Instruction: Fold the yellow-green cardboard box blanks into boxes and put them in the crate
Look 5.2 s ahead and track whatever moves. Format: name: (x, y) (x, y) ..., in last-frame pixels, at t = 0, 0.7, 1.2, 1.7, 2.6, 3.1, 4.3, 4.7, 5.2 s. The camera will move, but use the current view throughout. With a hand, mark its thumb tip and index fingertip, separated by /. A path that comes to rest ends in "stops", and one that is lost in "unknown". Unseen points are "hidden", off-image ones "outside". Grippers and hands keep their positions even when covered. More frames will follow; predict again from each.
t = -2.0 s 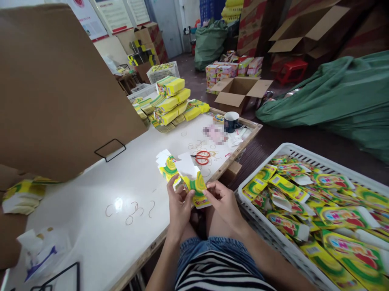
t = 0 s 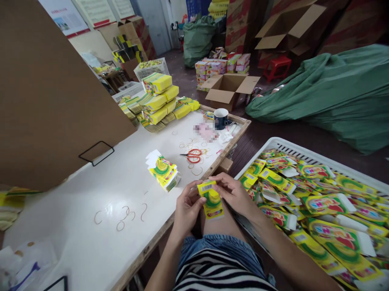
yellow-green cardboard box blank: (211, 200) (275, 162) hidden hidden hidden hidden hidden hidden hidden
yellow-green cardboard box blank: (162, 169) (162, 169) (160, 172) (177, 189) (223, 212) (233, 202) (245, 230) (255, 246) (263, 274)
left hand: (209, 199)/(203, 184) (175, 187)/(173, 177) (171, 188)/(171, 182) (172, 190)/(181, 182) (209, 210)/(200, 189) (221, 205)/(218, 187) (238, 221)/(235, 190) (245, 234)/(244, 200) (251, 254)/(245, 214)
right hand: (214, 186)/(209, 182) (256, 174)/(254, 172) (170, 167)/(174, 169) unknown

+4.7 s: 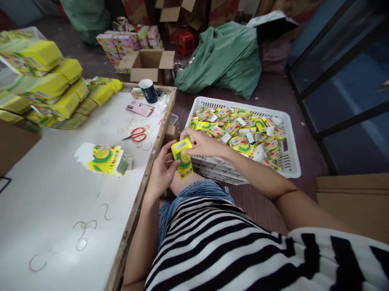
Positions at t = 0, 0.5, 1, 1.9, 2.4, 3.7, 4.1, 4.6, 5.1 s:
yellow-green cardboard box blank: (183, 157) (189, 167) (207, 170) hidden hidden hidden hidden hidden hidden
yellow-green cardboard box blank: (103, 157) (103, 157) (103, 157) (103, 157) (101, 160) (146, 161) (152, 166) (162, 171) (167, 165)
left hand: (183, 161)/(177, 141) (188, 168)/(179, 149) (198, 169)/(189, 152) (158, 154)/(146, 142) (122, 166)/(119, 161) (140, 162)/(137, 159) (148, 167)/(137, 155) (158, 170)/(146, 158) (165, 166)/(158, 154)
right hand: (186, 152)/(182, 143) (186, 161)/(182, 149) (197, 155)/(191, 152) (221, 156)/(219, 152) (154, 167)/(151, 167) (151, 161)/(156, 163) (155, 162)/(149, 149) (158, 151)/(153, 148) (169, 159)/(162, 153)

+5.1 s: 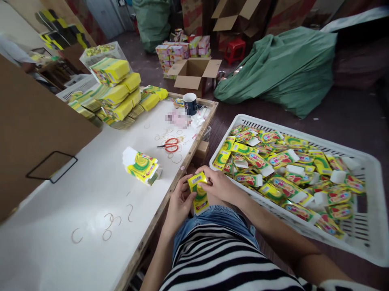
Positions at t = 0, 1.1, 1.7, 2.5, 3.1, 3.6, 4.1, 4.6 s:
yellow-green cardboard box blank: (141, 164) (141, 164) (154, 168) (179, 179) (190, 187) (197, 195) (196, 186) (195, 183)
left hand: (197, 194)/(192, 177) (153, 175)/(146, 166) (138, 185)/(130, 173) (177, 181)/(176, 174) (184, 190)/(175, 171) (191, 196)/(182, 173) (193, 187)/(188, 171) (193, 185)/(187, 169)
right hand: (201, 185)/(196, 176) (220, 164)/(217, 163) (159, 165)/(161, 161) (183, 183)/(186, 182) (191, 181)/(187, 169) (194, 177)/(191, 176) (197, 182)/(192, 171) (197, 177)/(192, 168)

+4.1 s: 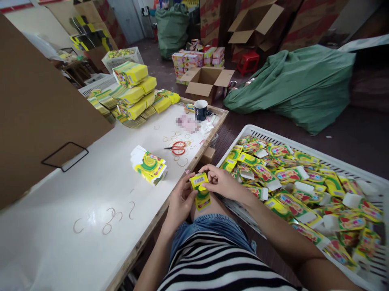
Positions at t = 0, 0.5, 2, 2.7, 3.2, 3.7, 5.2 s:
yellow-green cardboard box blank: (149, 164) (149, 164) (176, 183) (189, 175) (200, 197) (197, 190) (306, 181)
left hand: (198, 190)/(195, 174) (198, 188)/(194, 172) (169, 184)/(174, 172) (187, 179)/(175, 168) (197, 196)/(191, 181) (196, 191)/(192, 176) (212, 184)/(207, 172)
right hand: (202, 186)/(198, 175) (203, 181)/(199, 172) (178, 181)/(179, 177) (194, 180)/(196, 182) (200, 180)/(198, 184) (200, 179)/(195, 173) (299, 193)/(312, 187)

